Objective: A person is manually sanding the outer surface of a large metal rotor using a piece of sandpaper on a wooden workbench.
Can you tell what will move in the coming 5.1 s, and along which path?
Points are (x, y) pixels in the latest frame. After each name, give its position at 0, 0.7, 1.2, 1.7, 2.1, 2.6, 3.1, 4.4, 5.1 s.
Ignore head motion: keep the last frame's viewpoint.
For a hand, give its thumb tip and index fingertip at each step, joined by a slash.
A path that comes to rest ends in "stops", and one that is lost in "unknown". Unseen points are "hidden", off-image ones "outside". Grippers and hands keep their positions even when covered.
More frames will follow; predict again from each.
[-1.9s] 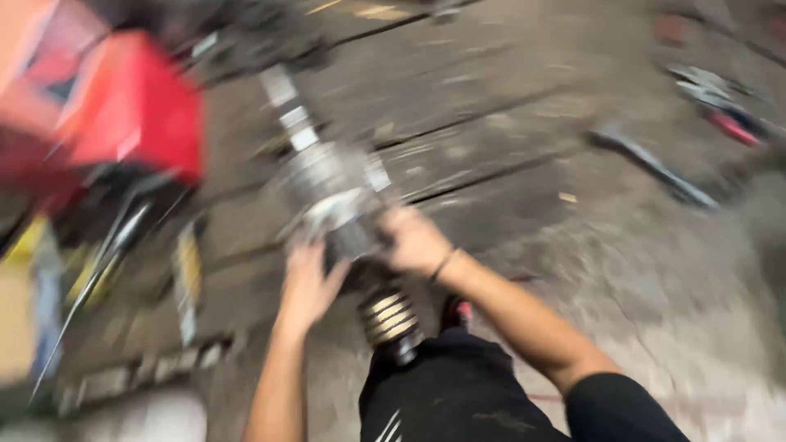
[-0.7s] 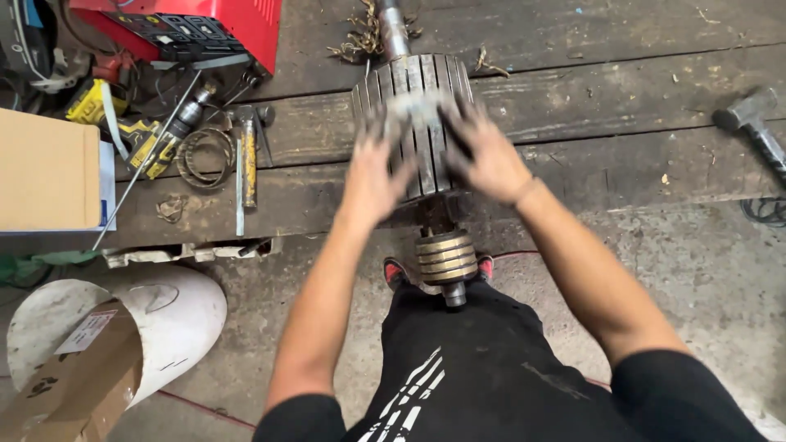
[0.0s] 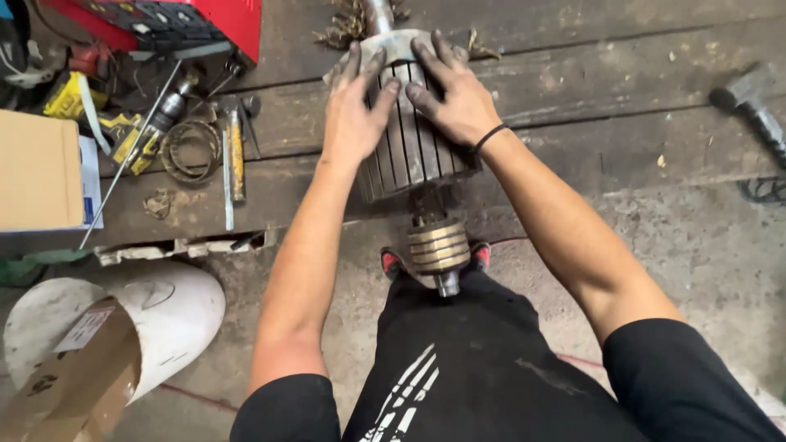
strip of sandpaper: (393, 48) (414, 102) (408, 66) (396, 50) (412, 106) (415, 140) (414, 165) (395, 69) (405, 39)
left hand: (403, 95)/(387, 58) (419, 173)/(410, 108) (416, 119)/(406, 76) (395, 94)/(390, 62) (426, 159)/(413, 114) (436, 196)/(419, 147) (430, 210)/(417, 160) (417, 127)/(401, 83) (408, 112)/(395, 63)
right hand: (412, 102)/(418, 52) (435, 162)/(433, 99) (425, 119)/(427, 67) (409, 103)/(409, 50) (437, 161)/(435, 109) (442, 197)/(440, 139) (442, 215)/(440, 157) (434, 119)/(425, 75) (419, 113)/(423, 60)

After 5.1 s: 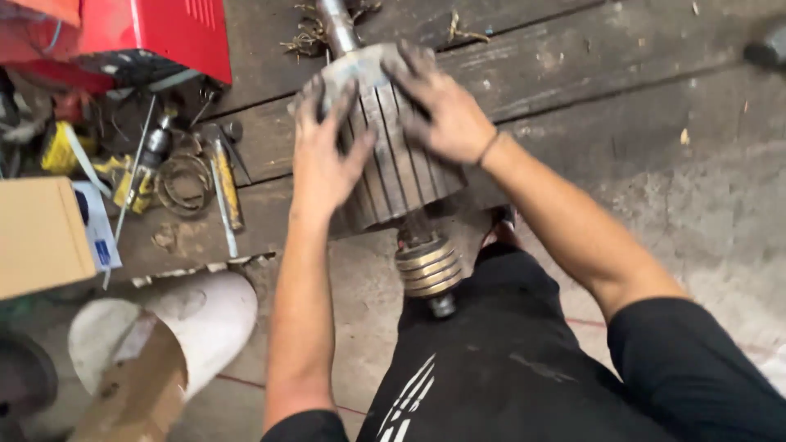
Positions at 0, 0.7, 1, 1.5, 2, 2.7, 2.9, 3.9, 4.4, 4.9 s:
strip of sandpaper: (365, 66) (383, 171) (355, 139) (356, 199) (368, 216) (352, 146) (345, 94) (342, 108) (393, 199) (384, 221)
left hand: (378, 146)/(357, 96) (384, 222)/(363, 183) (366, 209)/(343, 158) (372, 261)/(351, 204) (382, 281)/(361, 219) (360, 209)/(344, 160) (364, 143)/(335, 102) (348, 164)/(344, 134) (385, 240)/(373, 199) (427, 285)/(400, 226)
right hand: (394, 139)/(391, 80) (417, 235)/(394, 173) (394, 195)/(378, 147) (387, 238)/(386, 172) (389, 264)/(384, 201) (365, 208)/(361, 142) (365, 140)/(362, 83) (374, 155)/(372, 104) (416, 201)/(407, 160) (405, 259)/(402, 209)

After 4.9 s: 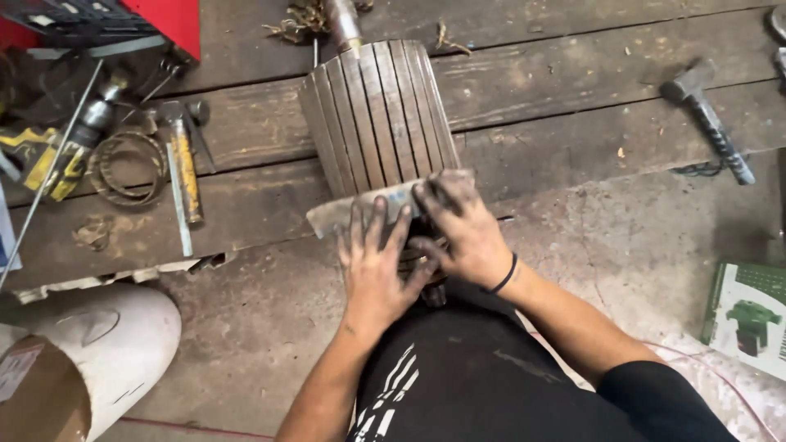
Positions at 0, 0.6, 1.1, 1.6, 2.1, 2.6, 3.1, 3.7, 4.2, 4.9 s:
strip of sandpaper: (393, 201) (398, 187) (397, 151) (379, 115) (374, 73) (370, 57) (378, 79) (381, 55) (382, 77) (375, 71)
left hand: (437, 267)/(409, 208) (437, 259)/(407, 196) (434, 217)/(405, 156) (413, 171)/(385, 120) (428, 131)/(396, 80) (402, 102)/(379, 56) (374, 146)/(359, 84) (383, 95)/(372, 54) (404, 138)/(379, 97) (412, 125)/(386, 94)
right hand: (411, 243)/(414, 189) (417, 249)/(419, 181) (420, 209)/(421, 146) (396, 161)/(391, 114) (409, 121)/(399, 71) (399, 104)/(388, 48) (362, 124)/(366, 68) (370, 103)/(375, 44) (392, 130)/(400, 110) (398, 125)/(392, 82)

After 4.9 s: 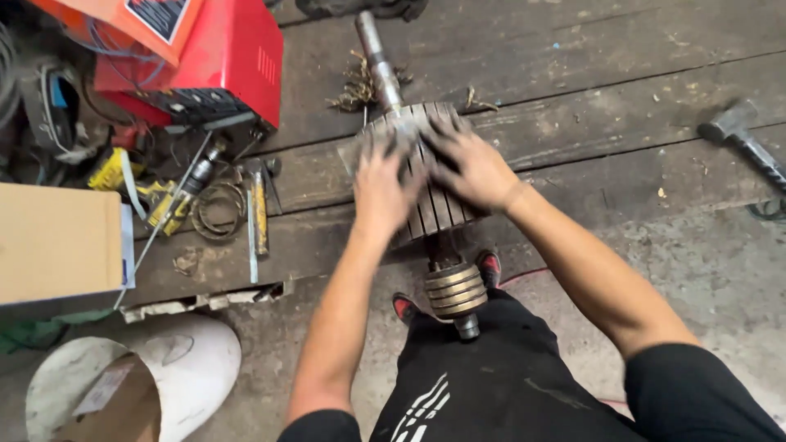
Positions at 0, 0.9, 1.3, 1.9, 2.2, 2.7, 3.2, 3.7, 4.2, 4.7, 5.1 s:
strip of sandpaper: (408, 128) (408, 164) (424, 220) (426, 218) (388, 123) (384, 125) (385, 131) (396, 158) (410, 176) (417, 204) (416, 198)
left hand: (435, 167)/(416, 145) (439, 209)/(419, 178) (455, 285)/(441, 226) (459, 275)/(438, 224) (398, 148)/(390, 126) (404, 160)/(389, 125) (406, 170)/(392, 136) (438, 197)/(416, 159) (445, 234)/(421, 193) (450, 269)/(430, 210) (459, 252)/(435, 207)
right hand: (428, 170)/(424, 136) (435, 203)/(428, 163) (462, 275)/(450, 224) (451, 271)/(446, 222) (402, 150)/(401, 118) (405, 158)/(400, 116) (408, 165)/(399, 124) (430, 188)/(419, 145) (439, 222)/(429, 173) (454, 253)/(443, 207) (451, 238)/(437, 194)

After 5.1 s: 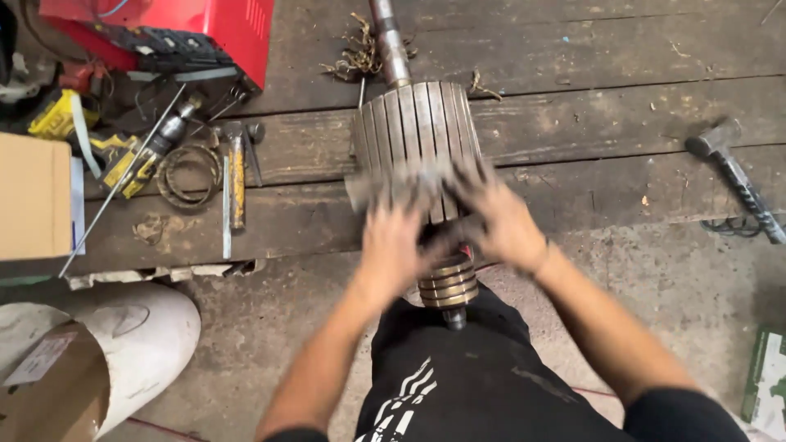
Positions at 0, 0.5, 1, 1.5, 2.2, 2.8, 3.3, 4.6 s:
strip of sandpaper: (420, 178) (408, 138) (414, 121) (410, 118) (422, 163) (426, 192) (419, 141) (437, 195)
left hand: (463, 240)/(439, 190) (448, 176)/(425, 149) (453, 153)/(428, 106) (445, 169)/(423, 123) (461, 219)/(434, 157) (456, 251)/(432, 192) (438, 184)/(423, 147) (448, 260)/(435, 200)
right hand: (450, 224)/(441, 176) (435, 186)/(436, 143) (445, 144)/(438, 104) (438, 153)/(429, 111) (446, 219)/(449, 159) (447, 245)/(450, 182) (431, 184)/(436, 128) (444, 256)/(455, 188)

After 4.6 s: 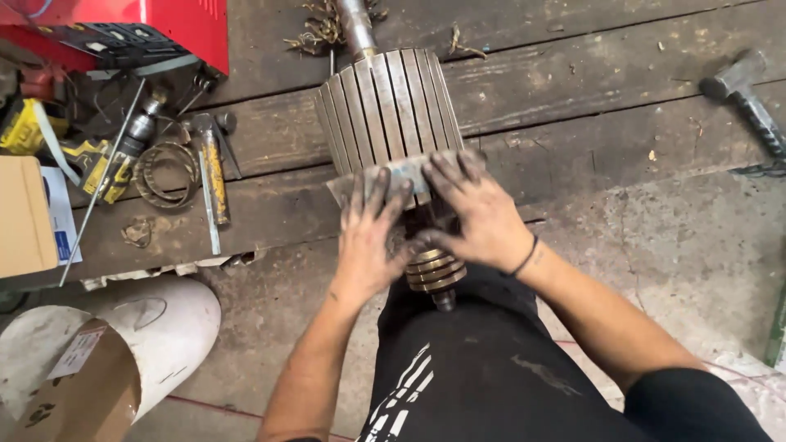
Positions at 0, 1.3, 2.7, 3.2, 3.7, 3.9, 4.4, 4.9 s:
strip of sandpaper: (408, 176) (379, 83) (397, 164) (385, 101) (377, 97) (405, 202) (391, 126) (377, 81)
left hand: (422, 245)/(405, 181) (365, 133)/(362, 88) (422, 216)/(395, 166) (377, 148)/(372, 98) (391, 149)/(378, 102) (426, 275)/(408, 210) (406, 164)/(394, 118) (397, 118)/(380, 76)
right hand: (422, 239)/(428, 165) (414, 112)/(402, 72) (448, 197)/(432, 153) (415, 141)/(410, 89) (424, 120)/(408, 85) (441, 248)/(443, 193) (424, 176)/(425, 109) (418, 109)/(415, 70)

